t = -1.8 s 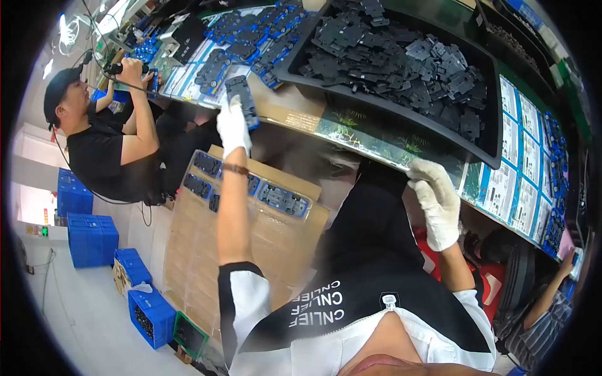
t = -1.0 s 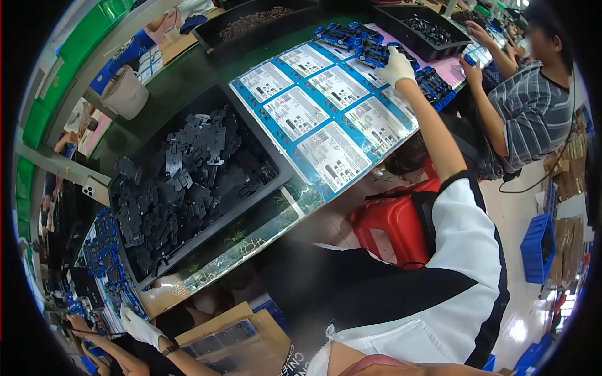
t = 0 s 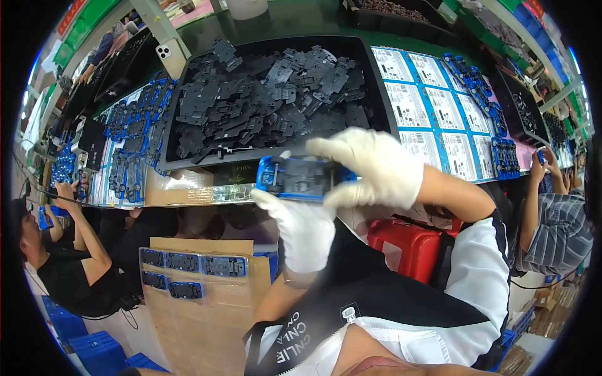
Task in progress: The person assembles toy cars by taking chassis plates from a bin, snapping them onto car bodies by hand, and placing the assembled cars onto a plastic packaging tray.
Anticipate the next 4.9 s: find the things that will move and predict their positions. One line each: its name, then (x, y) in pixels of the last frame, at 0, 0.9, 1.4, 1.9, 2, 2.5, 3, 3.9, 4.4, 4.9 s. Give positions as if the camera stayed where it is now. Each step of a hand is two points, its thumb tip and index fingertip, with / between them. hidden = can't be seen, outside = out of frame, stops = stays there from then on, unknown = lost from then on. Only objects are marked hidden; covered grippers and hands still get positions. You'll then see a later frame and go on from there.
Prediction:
blue toy car body: (303, 179) (282, 197) (282, 196) (277, 198) (280, 203) (274, 216) (266, 219) (258, 222) (264, 214) (142, 207)
black chassis plate: hidden (308, 131) (282, 196) (278, 199) (280, 204) (274, 217) (266, 220) (259, 224) (264, 215) (140, 208)
left hand: (322, 189)/(283, 160) (225, 213)/(271, 168) (244, 221)/(268, 169) (248, 193)/(262, 172) (249, 199)/(264, 176) (260, 210)/(258, 185) (261, 202)/(254, 190) (260, 213)/(241, 197) (268, 209)/(253, 189) (135, 211)/(129, 210)
right hand: (331, 203)/(318, 150) (333, 123)/(317, 101) (291, 209)/(280, 184) (315, 206)/(317, 159) (310, 212)/(305, 176) (310, 215)/(298, 193) (303, 221)/(294, 198) (300, 220)/(288, 205) (297, 228)/(291, 198) (295, 231)/(294, 205)

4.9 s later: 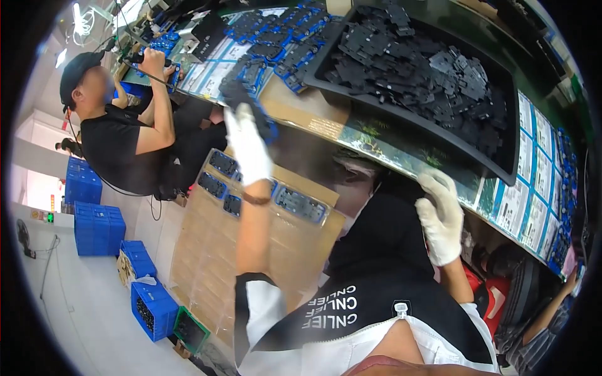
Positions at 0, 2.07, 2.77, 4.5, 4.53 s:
blue toy car body: (248, 109) (255, 78) stops
black chassis plate: (246, 109) (255, 78) stops
blue toy car body: hidden (447, 150) (404, 157) stops
black chassis plate: hidden hidden (477, 96) (404, 159) (403, 158)
left hand: (247, 107)/(234, 105) (427, 148)/(448, 129) (353, 141)/(396, 129) (398, 154)/(403, 139) (399, 155)/(400, 140)
right hand: (418, 204)/(422, 181) (461, 179)/(473, 131) (481, 91)/(470, 80) (409, 185)/(413, 156) (409, 185)/(412, 154)

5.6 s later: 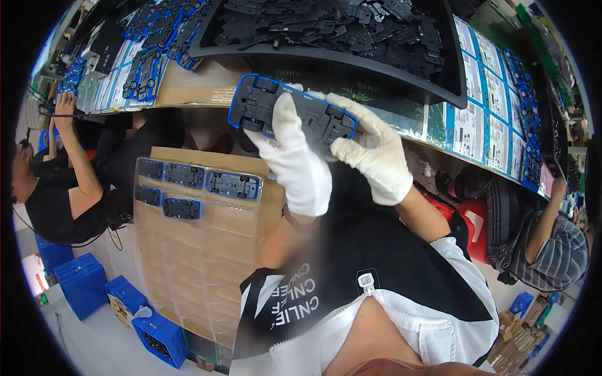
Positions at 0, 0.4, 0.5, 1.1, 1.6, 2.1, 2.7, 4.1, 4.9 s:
blue toy car body: (293, 116) (297, 106) (239, 96) (182, 81) (147, 74) stops
black chassis plate: (293, 117) (297, 107) (237, 97) (180, 81) (146, 74) stops
blue toy car body: hidden hidden hidden hidden (529, 115) (521, 113) (400, 81) hidden (313, 108)
black chassis plate: hidden hidden hidden hidden hidden hidden hidden (387, 30) (320, 103)
left hand: (282, 100)/(272, 94) (285, 106)/(277, 93) (252, 112)/(217, 92) (118, 89)/(115, 76) (103, 79)/(100, 75) (173, 80)/(182, 69) (370, 120)/(374, 85) unknown
right hand: (332, 146)/(329, 98) (329, 123)/(325, 100) (323, 141)/(319, 104) (482, 134)/(478, 128) (522, 124)/(536, 121) (516, 123)/(526, 117) (416, 122)/(420, 62) (381, 24)/(397, 26) (343, 137)/(322, 82)

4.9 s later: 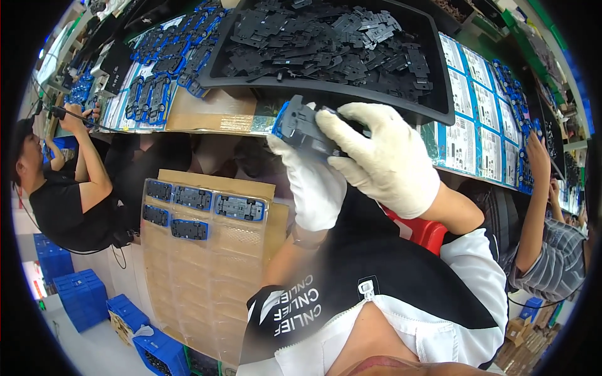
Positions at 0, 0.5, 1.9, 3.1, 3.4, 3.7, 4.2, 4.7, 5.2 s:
blue toy car body: (315, 136) (324, 140) (337, 146) (344, 152) (350, 155) (366, 164) stops
black chassis plate: (322, 132) (328, 128) (392, 146) (380, 156) (408, 135) (368, 128) (358, 123) (356, 121) (359, 116)
left hand: (262, 145)/(304, 108) (300, 144)/(325, 108) (339, 159)/(331, 130) (355, 164)/(357, 141) (353, 163)/(352, 143) (372, 178)/(372, 154) (377, 172)/(352, 142) (370, 161)/(344, 140) (372, 163)/(345, 140)
right hand: (342, 161)/(323, 114) (345, 163)/(340, 113) (374, 169)/(395, 108) (381, 164)/(382, 131) (387, 146)/(392, 123) (358, 147)/(361, 126) (353, 144)/(349, 127) stops

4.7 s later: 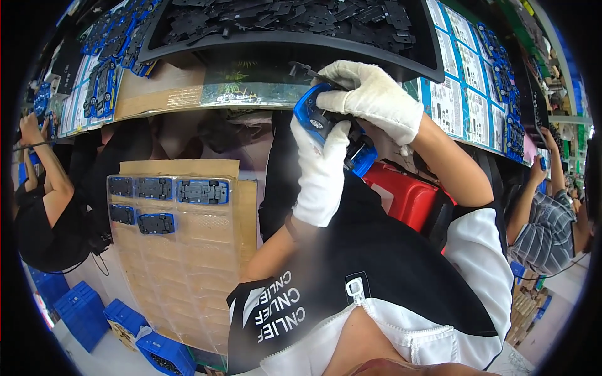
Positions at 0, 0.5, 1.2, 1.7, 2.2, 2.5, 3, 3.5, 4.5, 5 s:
blue toy car body: (335, 131) (336, 130) (337, 138) (341, 146) (336, 144) (327, 128) (277, 140) (276, 147) (278, 141) (282, 139)
black chassis plate: (325, 79) (328, 73) (332, 72) (334, 83) (342, 71) (288, 91) (304, 95) (312, 86) (289, 137) (280, 140)
left hand: (345, 125)/(311, 102) (348, 127)/(312, 101) (349, 136)/(316, 108) (352, 145)/(315, 114) (343, 140)/(315, 118) (333, 126)/(305, 103) (272, 132)/(270, 114) (270, 139)/(264, 120) (246, 152)/(271, 115) (273, 140)/(279, 124)
right hand: (320, 102)/(315, 84) (318, 106)/(320, 84) (318, 112)/(318, 102) (321, 119)/(319, 109) (332, 92)/(327, 82) (352, 78)/(340, 62) (312, 114)/(317, 77) (336, 90)/(334, 76) (308, 163)/(300, 126) (296, 161)/(291, 133)

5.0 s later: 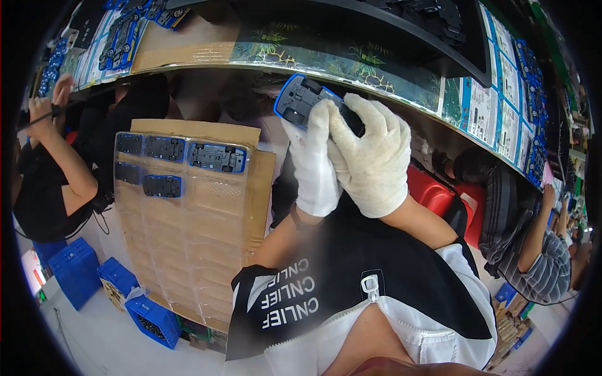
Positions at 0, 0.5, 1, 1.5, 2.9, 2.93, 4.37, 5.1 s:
blue toy car body: (318, 111) (329, 111) (313, 119) (205, 202) hidden hidden (207, 201) (207, 201)
black chassis plate: (318, 112) (322, 113) (312, 118) (214, 191) hidden hidden (207, 201) (207, 201)
blue toy car body: hidden hidden hidden hidden (533, 156) (533, 155) (341, 71) (354, 70)
black chassis plate: hidden hidden hidden hidden hidden hidden outside (369, 60)
left hand: (310, 110)/(315, 95) (298, 101)/(300, 90) (296, 109)/(291, 95) (213, 180)/(205, 165) (253, 159)/(263, 143) (264, 158)/(273, 139) (269, 51)/(332, 39) (273, 67)/(338, 37)
right hand: (329, 138)/(330, 106) (348, 146)/(348, 107) (345, 151)/(345, 110) (326, 164)/(322, 129) (523, 155)/(538, 168) (524, 155)/(539, 167) (454, 12)/outside (403, 119)/(413, 56)

